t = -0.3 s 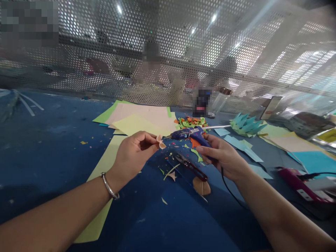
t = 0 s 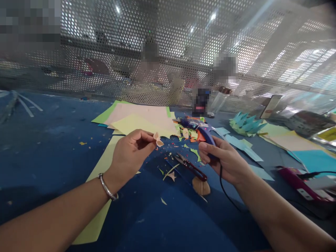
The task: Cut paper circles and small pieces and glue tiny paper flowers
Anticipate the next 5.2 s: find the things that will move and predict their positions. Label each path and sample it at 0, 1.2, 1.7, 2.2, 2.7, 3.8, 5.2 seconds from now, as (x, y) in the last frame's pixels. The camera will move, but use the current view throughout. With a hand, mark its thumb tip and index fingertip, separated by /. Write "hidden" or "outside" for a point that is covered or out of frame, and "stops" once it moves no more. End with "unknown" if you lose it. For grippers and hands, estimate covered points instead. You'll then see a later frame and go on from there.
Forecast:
blue hot glue gun: (200, 129) (213, 131) (203, 143) (201, 144) (201, 144) (196, 138) (186, 148)
small peach paper flower: (158, 139) (156, 140) (159, 142) (160, 144) (161, 144) (158, 141) (161, 152)
left hand: (160, 142)/(157, 142) (160, 140)/(157, 142) (162, 145)/(160, 145) (162, 145)/(161, 148) (162, 147)/(161, 148) (159, 144)/(158, 144) (158, 153)/(161, 153)
right hand: (199, 145)/(203, 146) (205, 149)/(206, 151) (199, 159)/(207, 169) (198, 159)/(203, 166) (198, 160)/(203, 167) (194, 154)/(202, 163) (178, 171)/(174, 172)

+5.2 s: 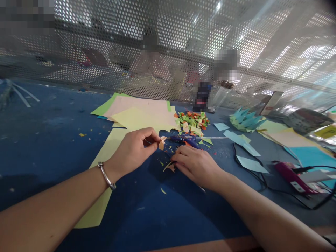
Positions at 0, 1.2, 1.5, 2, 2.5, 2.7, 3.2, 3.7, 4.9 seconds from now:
small peach paper flower: (162, 143) (163, 151) (163, 150) (158, 150) (135, 147) stops
thin yellow paper strip: (168, 165) (173, 157) (174, 151) (177, 152) (179, 152) (178, 154) (173, 157) (173, 158) (176, 164)
left hand: (158, 144)/(161, 144) (162, 149)/(163, 149) (169, 154)/(170, 151) (155, 151)/(154, 153) (179, 158)/(177, 155) (177, 152)/(175, 153) (172, 148)/(167, 142) (177, 163)/(175, 146) (178, 171)/(176, 146)
right hand: (177, 162)/(173, 164) (180, 157)/(178, 158) (179, 155)/(179, 156) (183, 157)/(181, 158) (178, 158)/(179, 158) (176, 159)/(177, 160) (179, 163)/(172, 159) (175, 161)/(174, 161) (174, 165)/(176, 159)

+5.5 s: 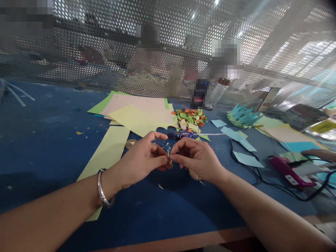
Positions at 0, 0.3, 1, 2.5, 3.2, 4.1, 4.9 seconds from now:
thin yellow paper strip: (170, 157) (168, 160) (170, 161) (165, 146) (160, 139) (165, 151) (162, 173)
thin blue quilling tool: hidden hidden hidden (195, 178) (187, 171) (175, 156) (173, 167)
left hand: (173, 157)/(168, 140) (172, 160)/(170, 140) (173, 159)/(170, 141) (170, 152)/(164, 141) (165, 144)/(160, 140) (169, 156)/(167, 154) (173, 158)/(165, 172)
right hand: (169, 158)/(173, 156) (169, 161)/(172, 159) (168, 159)/(173, 155) (182, 152)/(183, 154) (183, 164)/(185, 164) (181, 162)/(182, 162) (183, 171)/(182, 172)

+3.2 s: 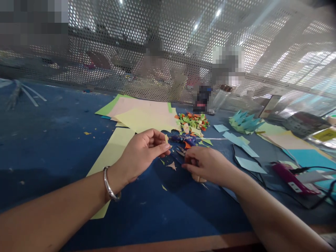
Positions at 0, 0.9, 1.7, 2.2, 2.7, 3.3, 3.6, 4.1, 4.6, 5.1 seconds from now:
thin yellow paper strip: (167, 140) (171, 152) (169, 173) (169, 177) (168, 170) (171, 166) (169, 167) (171, 168) (173, 167) (174, 170)
thin blue quilling tool: (192, 172) (181, 157) (179, 167) (181, 169) (179, 164) (179, 159) (178, 161) (181, 165) (183, 165) (183, 168)
left hand: (172, 144)/(167, 141) (176, 157)/(173, 154) (179, 158)/(171, 171) (178, 171)/(172, 179) (178, 163)/(176, 171) (179, 161)/(182, 154) (177, 163)/(180, 159) (178, 162)/(182, 161) (179, 164)/(180, 162) (180, 162)/(179, 168)
right hand: (187, 165)/(189, 166) (187, 163)/(188, 163) (188, 172)/(187, 173) (189, 173)/(187, 174) (186, 168)/(184, 170) (185, 165)/(185, 168) (184, 167)/(185, 171) (184, 167)/(187, 171) (185, 167)/(185, 170) (186, 171)/(188, 177)

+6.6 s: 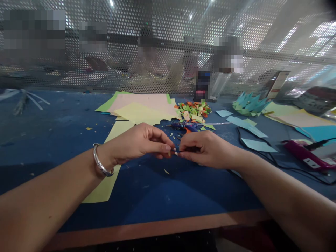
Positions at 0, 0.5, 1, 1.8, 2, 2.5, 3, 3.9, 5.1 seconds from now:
thin yellow paper strip: (175, 150) (174, 150) (173, 146) (158, 138) (162, 137) (171, 136) (173, 140) stops
thin blue quilling tool: (178, 150) (178, 151) (178, 147) (183, 141) (184, 143) (185, 147) stops
left hand: (173, 150)/(176, 150) (173, 152)/(176, 149) (174, 147)/(175, 144) (165, 127)/(162, 123) (168, 130)/(165, 124) (173, 138)/(169, 132) (177, 144)/(173, 134) (176, 138)/(171, 124) (176, 142)/(171, 123)
right hand: (182, 155)/(185, 158) (182, 155)/(185, 158) (182, 149)/(188, 155) (186, 146)/(191, 150) (186, 147)/(192, 150) (181, 140)/(179, 140) (179, 145)/(174, 141) stops

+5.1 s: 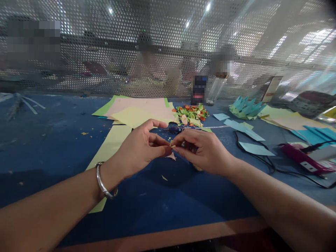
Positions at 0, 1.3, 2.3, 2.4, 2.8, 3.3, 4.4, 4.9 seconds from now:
small peach paper flower: hidden (157, 143) (157, 143) (157, 142) (158, 142) (162, 138) (170, 139) (170, 139)
thin yellow paper strip: (172, 146) (173, 144) (173, 143) (173, 143) (173, 144) (174, 141) stops
left hand: (174, 149)/(168, 129) (159, 141)/(157, 144) (154, 141)/(153, 144) (154, 140)/(153, 142) (158, 142)/(157, 141) (163, 139)/(161, 139) (166, 143)/(169, 143) (165, 143)/(167, 143)
right hand: (177, 149)/(174, 149) (178, 146)/(176, 146) (178, 146)/(176, 145) (178, 146)/(176, 145) (177, 146)/(176, 145) (178, 144)/(177, 144) (179, 142)/(177, 143) (176, 144)/(175, 143)

